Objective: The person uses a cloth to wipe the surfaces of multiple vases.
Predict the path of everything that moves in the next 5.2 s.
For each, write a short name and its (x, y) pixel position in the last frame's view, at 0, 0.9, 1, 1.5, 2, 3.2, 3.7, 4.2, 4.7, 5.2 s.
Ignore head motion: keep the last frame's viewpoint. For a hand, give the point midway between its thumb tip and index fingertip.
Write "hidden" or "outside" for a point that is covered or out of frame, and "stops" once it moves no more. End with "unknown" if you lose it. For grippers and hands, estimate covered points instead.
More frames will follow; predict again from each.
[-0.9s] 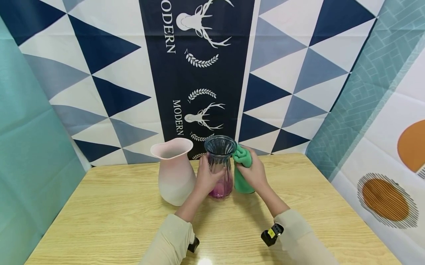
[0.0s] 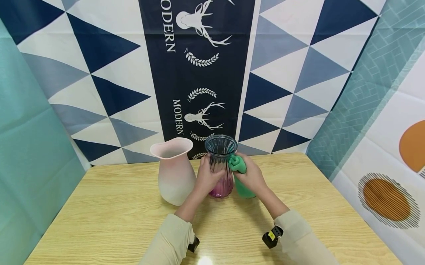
green cloth: (242, 176) (247, 189) (248, 192) (248, 191) (245, 178) (242, 172) (243, 178) (246, 186) (247, 190) (248, 186)
right hand: (242, 162) (244, 178) (244, 180) (245, 178) (246, 163) (242, 157) (243, 164) (243, 171) (244, 179) (246, 172)

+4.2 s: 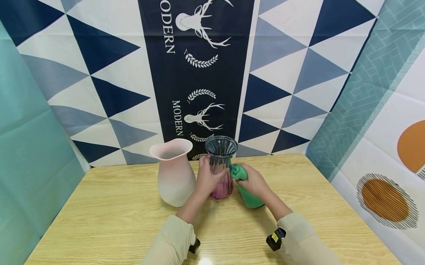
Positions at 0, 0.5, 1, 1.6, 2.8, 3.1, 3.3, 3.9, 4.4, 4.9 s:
green cloth: (245, 186) (246, 191) (247, 187) (245, 167) (243, 175) (243, 178) (244, 182) (247, 191) (251, 195) (249, 187)
right hand: (243, 172) (244, 179) (245, 173) (247, 151) (242, 161) (242, 165) (242, 168) (244, 180) (244, 185) (246, 173)

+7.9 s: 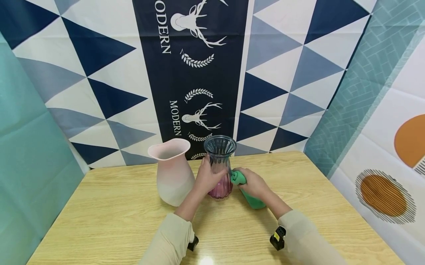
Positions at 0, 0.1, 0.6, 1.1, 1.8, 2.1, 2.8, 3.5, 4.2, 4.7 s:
green cloth: (246, 189) (246, 190) (248, 192) (247, 174) (243, 168) (241, 172) (243, 180) (247, 189) (248, 193) (249, 188)
right hand: (243, 178) (243, 179) (244, 181) (248, 158) (244, 153) (242, 157) (242, 166) (243, 176) (244, 181) (246, 173)

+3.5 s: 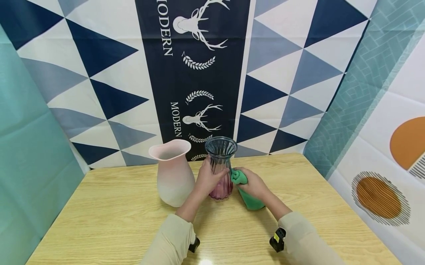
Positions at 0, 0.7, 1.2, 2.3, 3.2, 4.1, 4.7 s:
green cloth: (246, 189) (247, 193) (248, 188) (244, 167) (242, 177) (247, 193) (249, 195)
right hand: (242, 176) (244, 182) (246, 174) (246, 152) (241, 164) (242, 181) (243, 185)

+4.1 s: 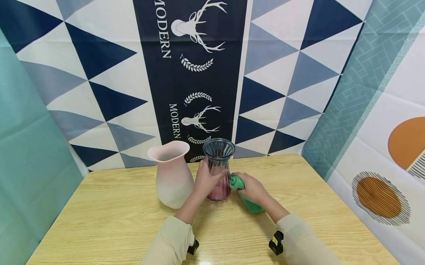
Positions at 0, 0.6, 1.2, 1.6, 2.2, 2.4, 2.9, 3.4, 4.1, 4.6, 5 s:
green cloth: (245, 194) (247, 196) (244, 187) (243, 175) (240, 175) (239, 176) (240, 181) (243, 189) (245, 187) (243, 175) (241, 174)
right hand: (240, 182) (241, 186) (241, 173) (244, 160) (241, 160) (241, 162) (240, 167) (241, 175) (243, 173) (245, 161) (243, 159)

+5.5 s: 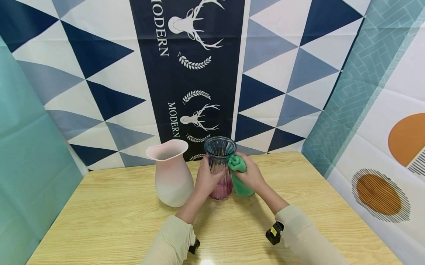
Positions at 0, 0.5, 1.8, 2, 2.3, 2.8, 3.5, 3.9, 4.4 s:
green cloth: (240, 175) (242, 182) (247, 189) (246, 183) (244, 175) (241, 173) (242, 182) (245, 189) (247, 192)
right hand: (241, 162) (241, 169) (243, 175) (244, 168) (245, 159) (243, 157) (241, 168) (242, 174) (244, 179)

